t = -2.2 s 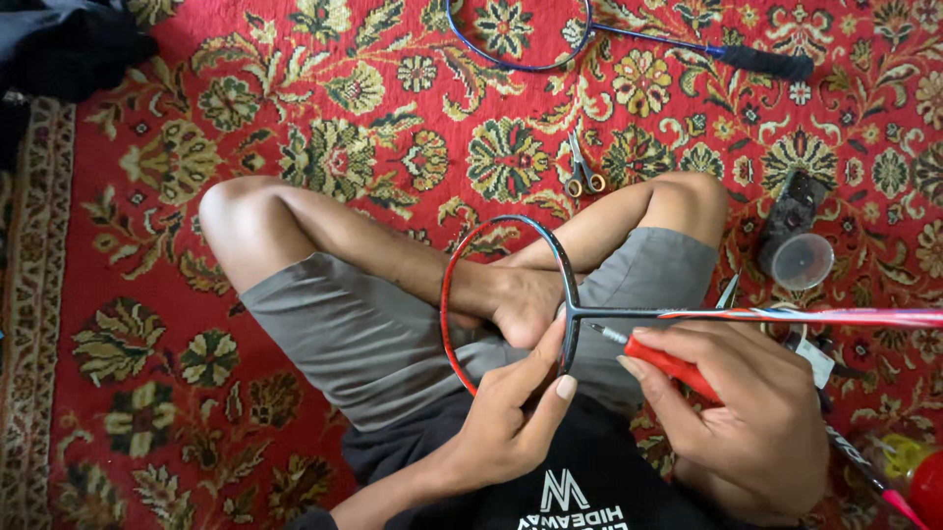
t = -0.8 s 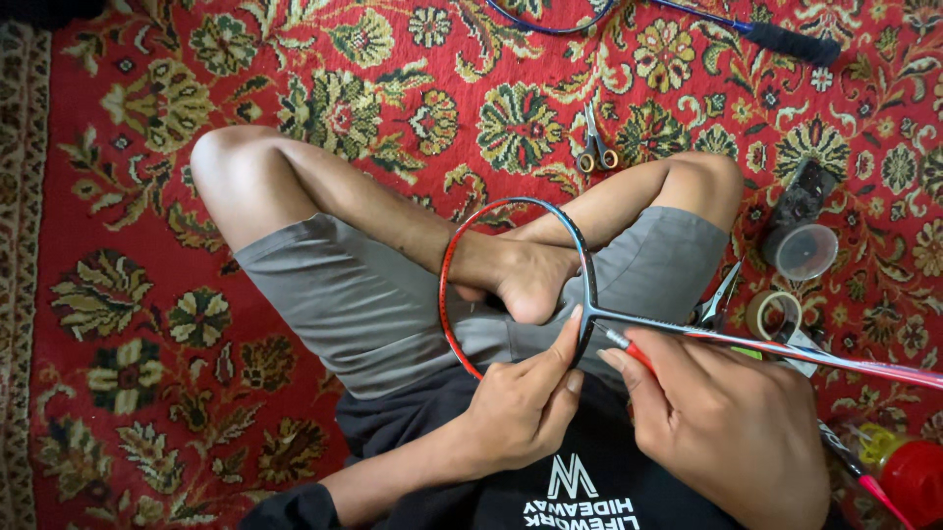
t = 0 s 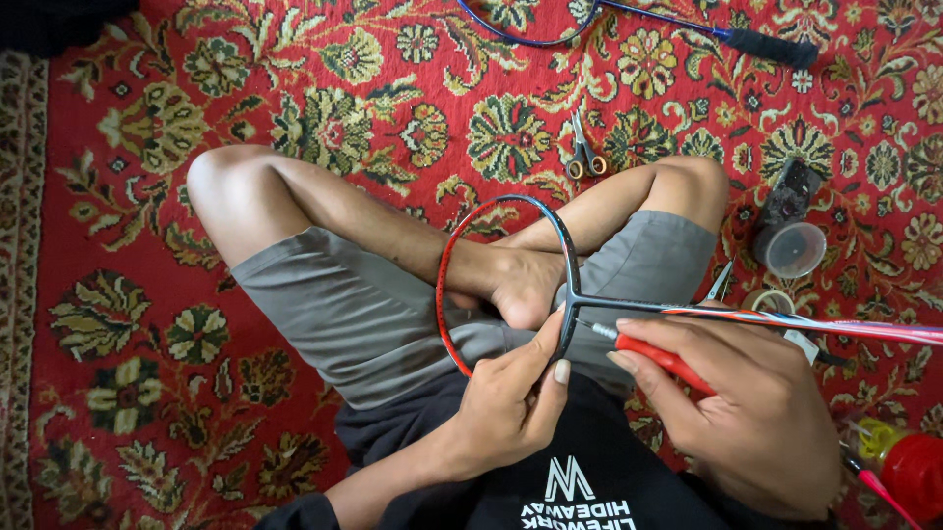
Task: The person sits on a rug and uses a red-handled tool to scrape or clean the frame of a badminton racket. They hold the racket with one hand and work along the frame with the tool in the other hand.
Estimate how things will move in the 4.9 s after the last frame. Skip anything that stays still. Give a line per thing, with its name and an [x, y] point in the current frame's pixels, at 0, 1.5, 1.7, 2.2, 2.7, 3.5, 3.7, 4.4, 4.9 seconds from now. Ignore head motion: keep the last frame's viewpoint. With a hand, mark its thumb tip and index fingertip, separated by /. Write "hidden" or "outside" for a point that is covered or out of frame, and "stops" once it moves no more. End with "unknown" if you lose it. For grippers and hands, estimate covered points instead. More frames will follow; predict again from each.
red and black badminton racket: [588, 302] [585, 294] [585, 292] [585, 294] [589, 308] [583, 279] [583, 279] [601, 298] [600, 284]
red-handled awl tool: [651, 353] [649, 358] [645, 353] [641, 351] [622, 364] [655, 351] [644, 350] [600, 346] [622, 349]
right hand: [621, 351]/[625, 332] [621, 356]/[626, 337] [618, 349]/[621, 332] [615, 351]/[616, 334] [608, 364]/[621, 361] [616, 348]/[630, 332] [606, 349]/[618, 333] [607, 371]/[603, 342] [615, 354]/[611, 333]

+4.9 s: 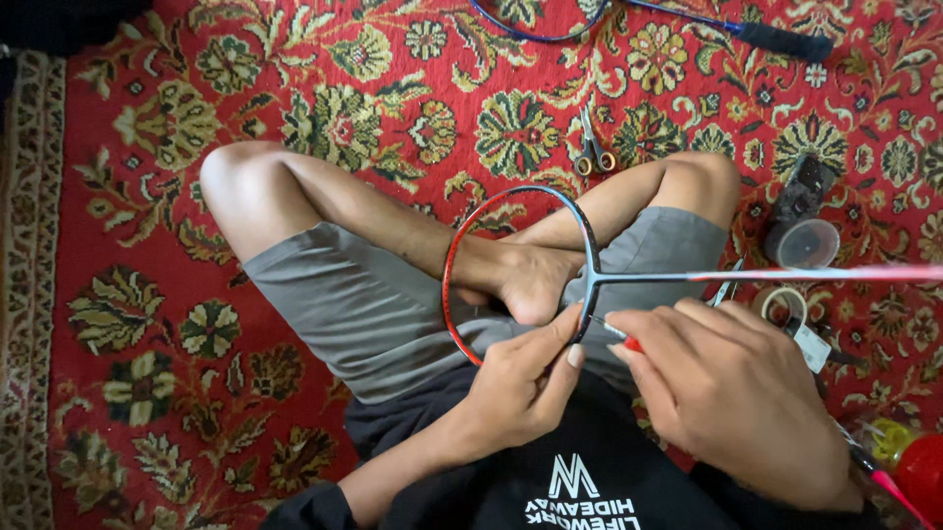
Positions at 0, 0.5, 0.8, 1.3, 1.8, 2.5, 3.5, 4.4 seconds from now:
red and black badminton racket: [609, 278] [598, 255] [596, 254] [603, 268] [597, 278] [591, 251] [600, 259] [605, 264]
red-handled awl tool: [631, 343] [660, 339] [653, 339] [638, 349] [624, 359] [652, 349] [624, 354] [599, 332]
left hand: [575, 354]/[584, 301] [565, 341]/[571, 295] [563, 340]/[569, 294] [569, 348]/[574, 310] [566, 356]/[567, 318] [558, 338]/[560, 300] [569, 344]/[571, 309] [573, 346]/[575, 312]
right hand: [624, 348]/[619, 327] [633, 337]/[639, 323] [622, 339]/[626, 319] [628, 342]/[623, 333] [602, 358]/[639, 371] [620, 346]/[631, 330] [614, 365]/[607, 330] [628, 349]/[612, 341]

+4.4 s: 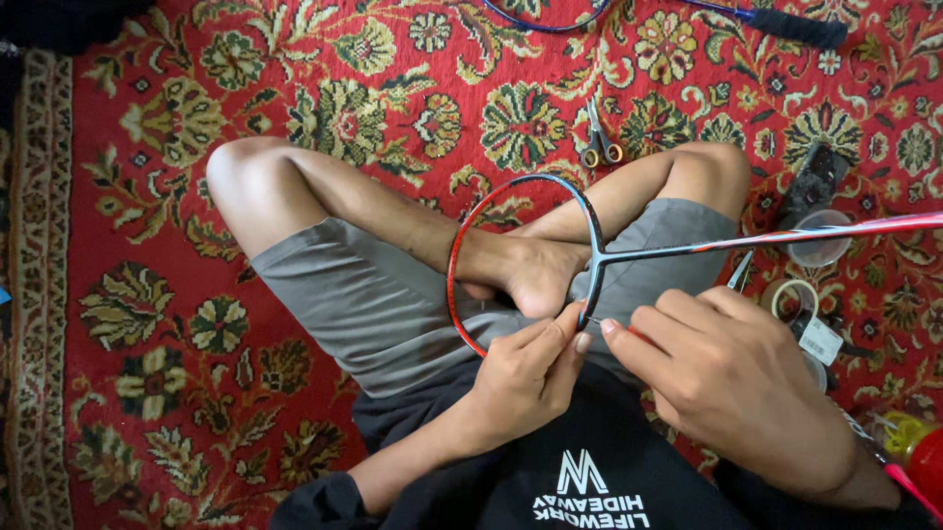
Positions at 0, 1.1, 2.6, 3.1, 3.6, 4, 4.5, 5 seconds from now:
red and black badminton racket: [613, 258] [524, 119] [595, 203] [596, 212] [614, 247] [602, 245] [599, 216] [601, 210]
red-handled awl tool: [607, 327] hidden [654, 327] [653, 336] [640, 361] [612, 344] [628, 331] [653, 346]
left hand: [581, 340]/[583, 307] [498, 287]/[500, 242] [571, 312]/[582, 275] [570, 322]/[574, 278] [584, 344]/[585, 302] [574, 343]/[573, 305] [575, 329]/[574, 284] [573, 324]/[577, 283]
right hand: [637, 344]/[621, 335] [650, 170]/[676, 176] [618, 328]/[629, 304] [621, 334]/[633, 314] [624, 353]/[624, 347] [614, 351]/[637, 372] [649, 337]/[623, 313] [623, 338]/[632, 328]

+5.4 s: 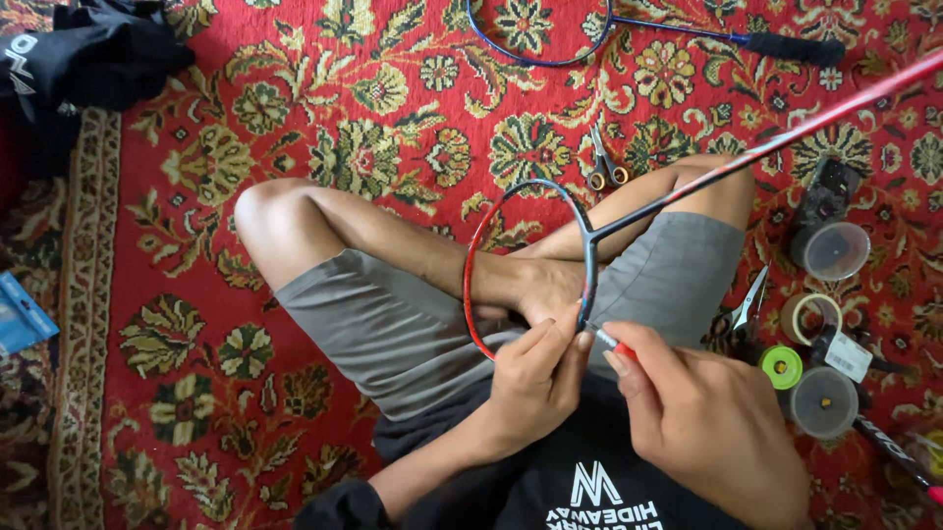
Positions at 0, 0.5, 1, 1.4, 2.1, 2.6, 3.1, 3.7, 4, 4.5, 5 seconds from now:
red and black badminton racket: [604, 231] [600, 233] [584, 210] [567, 204] [575, 222] [573, 215] [569, 213] [560, 196] [562, 196] [579, 218] [574, 214]
red-handled awl tool: [622, 349] [594, 333] [639, 345] [659, 347] [620, 363] [615, 359] [598, 345] [654, 345] [636, 348] [621, 363] [595, 340]
left hand: [581, 339]/[584, 301] [581, 340]/[578, 300] [587, 327]/[582, 275] [572, 323]/[570, 281] [580, 349]/[610, 328] [584, 354]/[592, 335] [581, 348]/[588, 336] [581, 315]/[591, 302] [581, 317]/[594, 302] [602, 364]/[598, 334] [595, 360]/[596, 334]
right hand: [623, 366]/[611, 331] [608, 344]/[604, 345] [632, 354]/[631, 315] [629, 344]/[636, 327] [603, 356]/[605, 344] [591, 356]/[606, 349] [591, 352]/[623, 372] [631, 344]/[643, 301] [604, 341]/[610, 328] [593, 355]/[605, 348] [600, 351]/[619, 365]

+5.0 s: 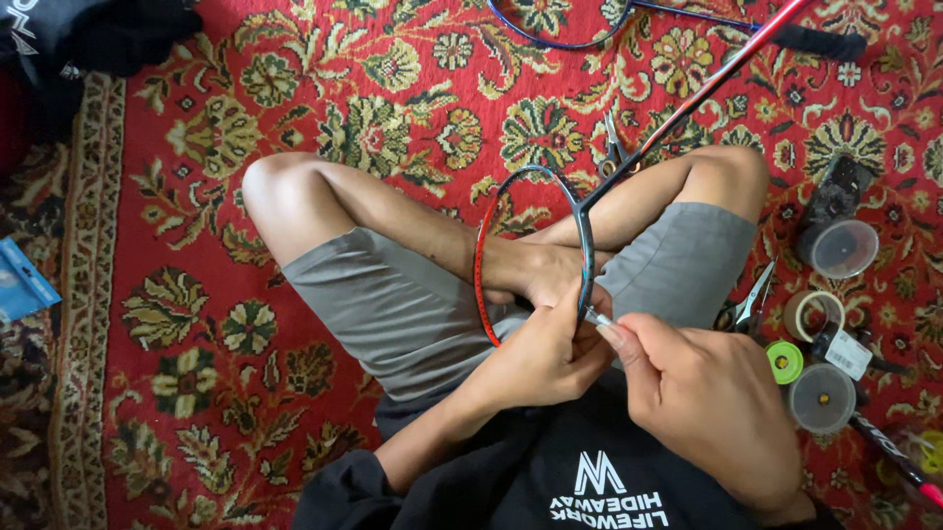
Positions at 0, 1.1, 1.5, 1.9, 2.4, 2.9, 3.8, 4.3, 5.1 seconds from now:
red and black badminton racket: [592, 197] [595, 181] [593, 183] [586, 178] [579, 177] [547, 159] [556, 163] [562, 171] [546, 147]
red-handled awl tool: [609, 325] [653, 340] [619, 328] [595, 302] [593, 303] [653, 327] [635, 324] [590, 309] [656, 303]
left hand: [607, 345]/[609, 319] [593, 305]/[618, 305] [612, 325]/[616, 304] [611, 332]/[613, 304] [587, 316]/[617, 296] [587, 295]/[598, 282] [582, 306]/[602, 293] [616, 339]/[601, 307] [582, 284]/[602, 265]
right hand: [614, 336]/[631, 351] [623, 335]/[633, 318] [619, 336]/[611, 311] [618, 331]/[601, 316] [610, 319]/[604, 322] [626, 331]/[635, 310] [610, 323]/[616, 310] [608, 332]/[599, 316] [643, 314]/[659, 277]

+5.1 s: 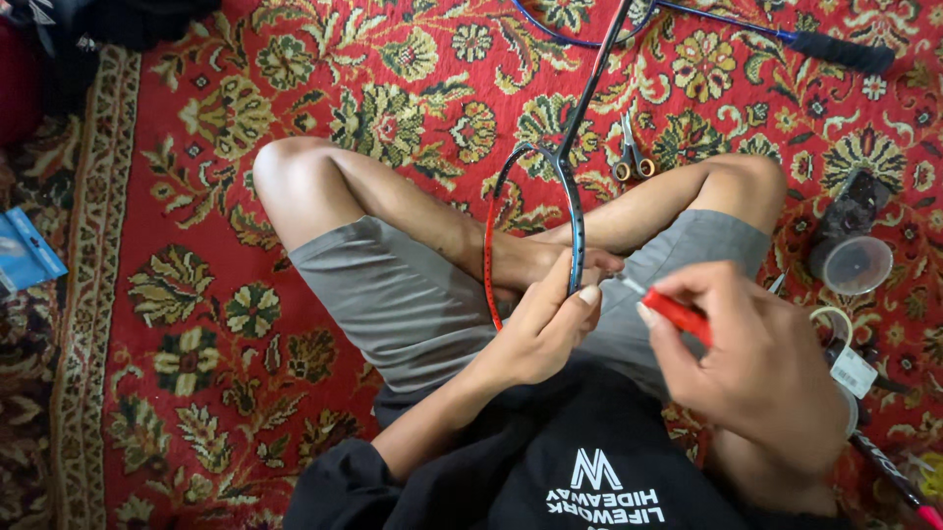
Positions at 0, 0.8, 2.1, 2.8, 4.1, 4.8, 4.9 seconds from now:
red and black badminton racket: [566, 144] [573, 153] [569, 141] [592, 155] [560, 137] [562, 144] [566, 145]
red-handled awl tool: [669, 309] [635, 322] [649, 325] [611, 316] [647, 314] [625, 322] [633, 321]
left hand: [594, 286]/[615, 267] [593, 309]/[606, 294] [589, 293]/[609, 282] [629, 343]/[619, 312] [593, 291]/[613, 285] [617, 315]/[614, 295] [614, 318]/[616, 295]
right hand: [655, 320]/[674, 283] [619, 316]/[617, 297] [625, 322]/[633, 305] [616, 335]/[617, 310] [625, 308]/[623, 297] [610, 317]/[621, 313] [611, 320]/[628, 315]

